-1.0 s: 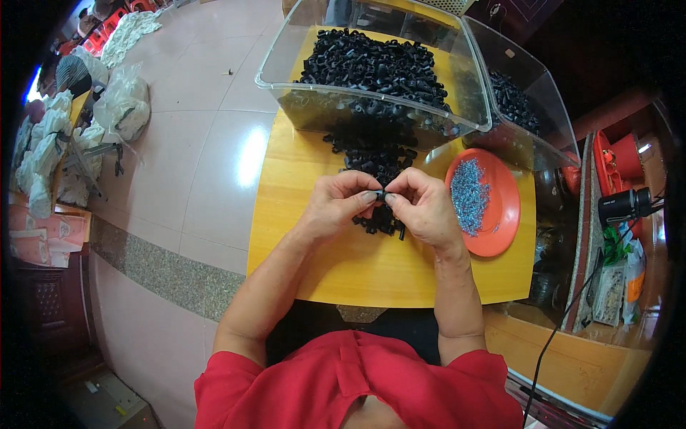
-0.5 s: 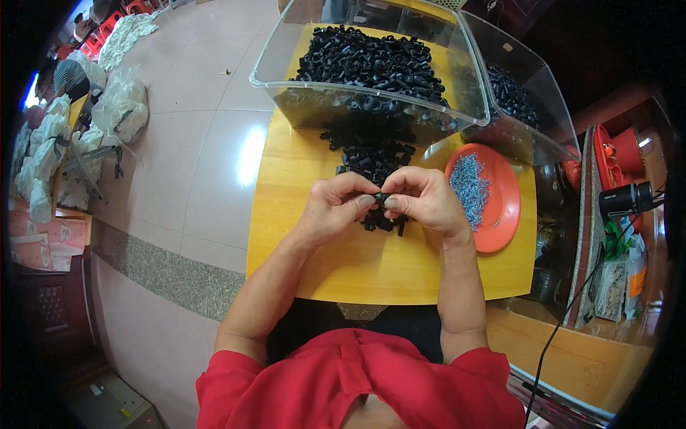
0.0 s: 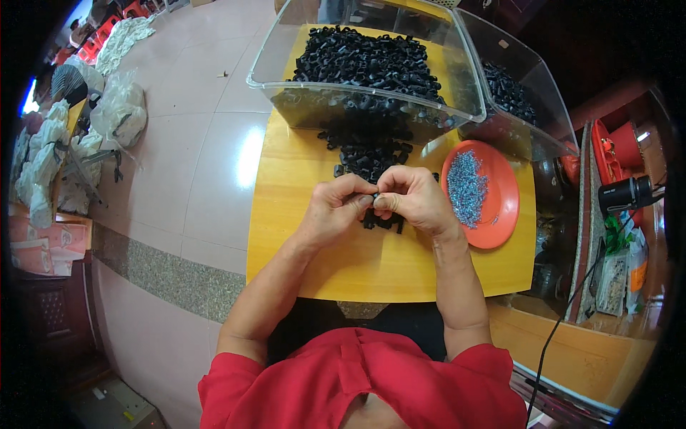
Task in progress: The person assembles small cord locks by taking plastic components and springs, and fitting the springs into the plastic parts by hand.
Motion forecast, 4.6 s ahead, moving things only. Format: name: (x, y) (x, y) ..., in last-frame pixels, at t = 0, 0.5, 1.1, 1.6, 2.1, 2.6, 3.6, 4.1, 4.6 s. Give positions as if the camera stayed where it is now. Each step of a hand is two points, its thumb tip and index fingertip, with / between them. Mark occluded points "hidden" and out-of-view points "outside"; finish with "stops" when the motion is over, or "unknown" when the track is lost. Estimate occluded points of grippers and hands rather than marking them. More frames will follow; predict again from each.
small black plastic cord lock part: (435, 176) (435, 176) (435, 176) (435, 176) (435, 176) (414, 174) (365, 172) (362, 173) (358, 171)
small metal spring: hidden hidden hidden hidden hidden hidden (510, 195) (483, 180) (446, 162)
left hand: (368, 201)/(373, 195) (435, 359)/(450, 352) outside outside (414, 197)/(421, 189) (417, 175)/(420, 171) (367, 179)/(364, 172) (363, 181)/(363, 168) (359, 179)/(359, 169)
right hand: (375, 202)/(376, 196) (538, 107)/(547, 102) (493, 217)/(494, 204) (491, 214)/(495, 207) (487, 174)/(490, 165) (469, 164)/(469, 157) (513, 202)/(514, 191) (494, 183)/(494, 178) (457, 161)/(455, 155)

